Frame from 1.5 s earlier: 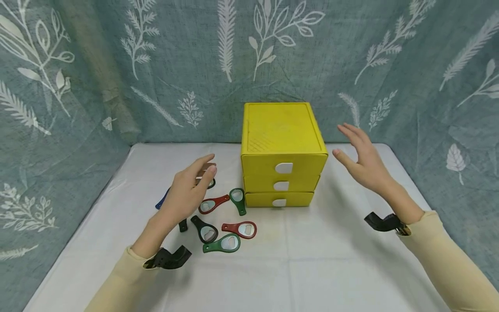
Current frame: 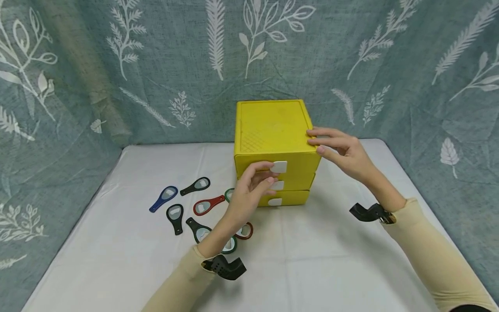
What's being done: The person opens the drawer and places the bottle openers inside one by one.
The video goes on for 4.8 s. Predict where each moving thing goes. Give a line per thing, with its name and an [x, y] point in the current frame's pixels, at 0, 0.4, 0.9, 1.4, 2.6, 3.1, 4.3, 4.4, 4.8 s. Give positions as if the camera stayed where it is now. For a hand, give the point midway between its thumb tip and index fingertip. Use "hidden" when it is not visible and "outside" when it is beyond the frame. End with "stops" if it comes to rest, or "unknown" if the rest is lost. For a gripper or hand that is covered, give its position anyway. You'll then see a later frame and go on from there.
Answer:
yellow drawer with white handle: [278, 164] [278, 164] [278, 164] [278, 164] [280, 166] [280, 168] [283, 182] stops
left hand: [263, 171] [265, 169] [264, 167] [263, 166] [266, 169] [268, 176] [270, 202] stops

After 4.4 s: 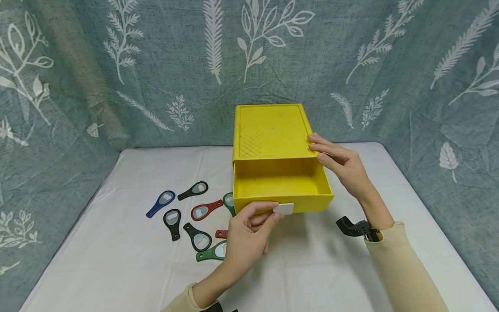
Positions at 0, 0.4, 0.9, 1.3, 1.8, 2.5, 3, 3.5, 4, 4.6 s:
red bottle opener: [224, 234] [224, 234] [224, 234] [224, 234] [224, 234] [224, 234] [224, 234] [236, 234] [235, 233] [232, 229]
left hand: [269, 208] [271, 210] [264, 214] [231, 232] [196, 214] [207, 224] [213, 228] [214, 230] [214, 229] [210, 225]

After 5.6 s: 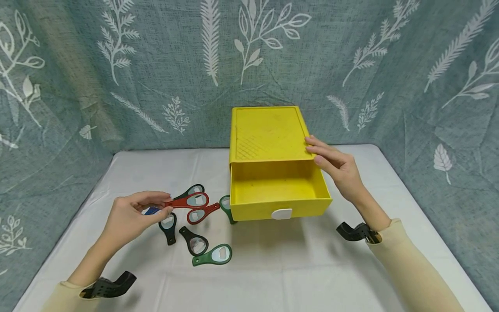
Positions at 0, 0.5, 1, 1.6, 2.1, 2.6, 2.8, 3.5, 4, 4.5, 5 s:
red bottle opener: [189, 201] [170, 176] [199, 170] [240, 168] [257, 169] [271, 171] [275, 177] [273, 195] stops
left hand: [164, 202] [141, 183] [166, 176] [209, 172] [228, 170] [242, 170] [247, 172] [238, 168] [189, 197] [200, 242] [208, 252]

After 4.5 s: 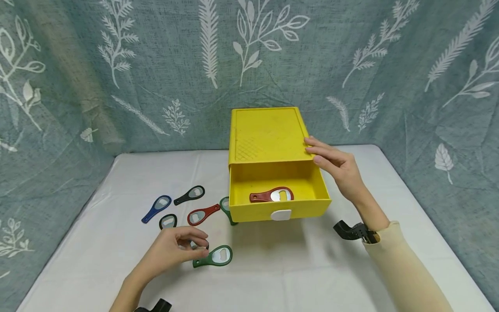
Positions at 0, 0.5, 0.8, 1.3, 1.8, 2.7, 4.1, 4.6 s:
green bottle opener: [215, 257] [216, 256] [217, 256] [217, 255] [216, 254] [217, 248] [181, 199] [185, 187]
left hand: [200, 243] [209, 253] [210, 252] [209, 251] [205, 252] [207, 244] [163, 202] [166, 192]

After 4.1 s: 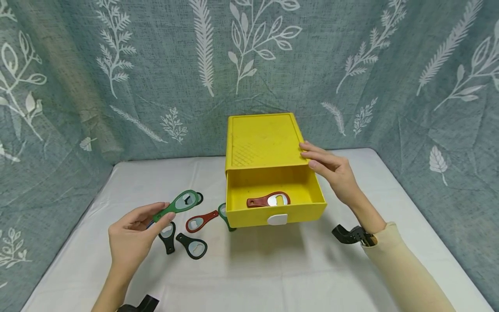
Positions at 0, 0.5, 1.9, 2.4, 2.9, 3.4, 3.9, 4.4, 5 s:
green bottle opener: [179, 205] [182, 193] [239, 176] [253, 174] [262, 176] [265, 203] stops
left hand: [160, 208] [163, 198] [220, 181] [234, 177] [244, 178] [242, 174] [193, 180] [182, 208] [190, 218]

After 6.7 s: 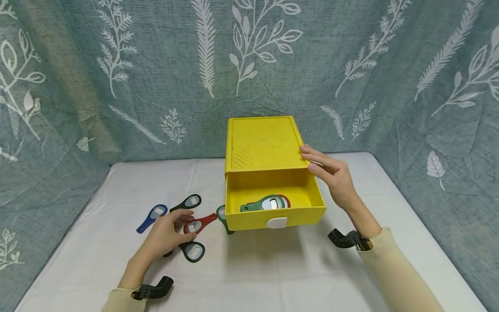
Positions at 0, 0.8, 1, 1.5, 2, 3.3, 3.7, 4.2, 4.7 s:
red bottle opener: [199, 224] [197, 219] [197, 219] [196, 217] [191, 211] [253, 184] [264, 183] [265, 193] [265, 193]
left hand: [187, 221] [186, 214] [185, 213] [185, 213] [179, 207] [232, 182] [245, 182] [245, 179] [249, 190]

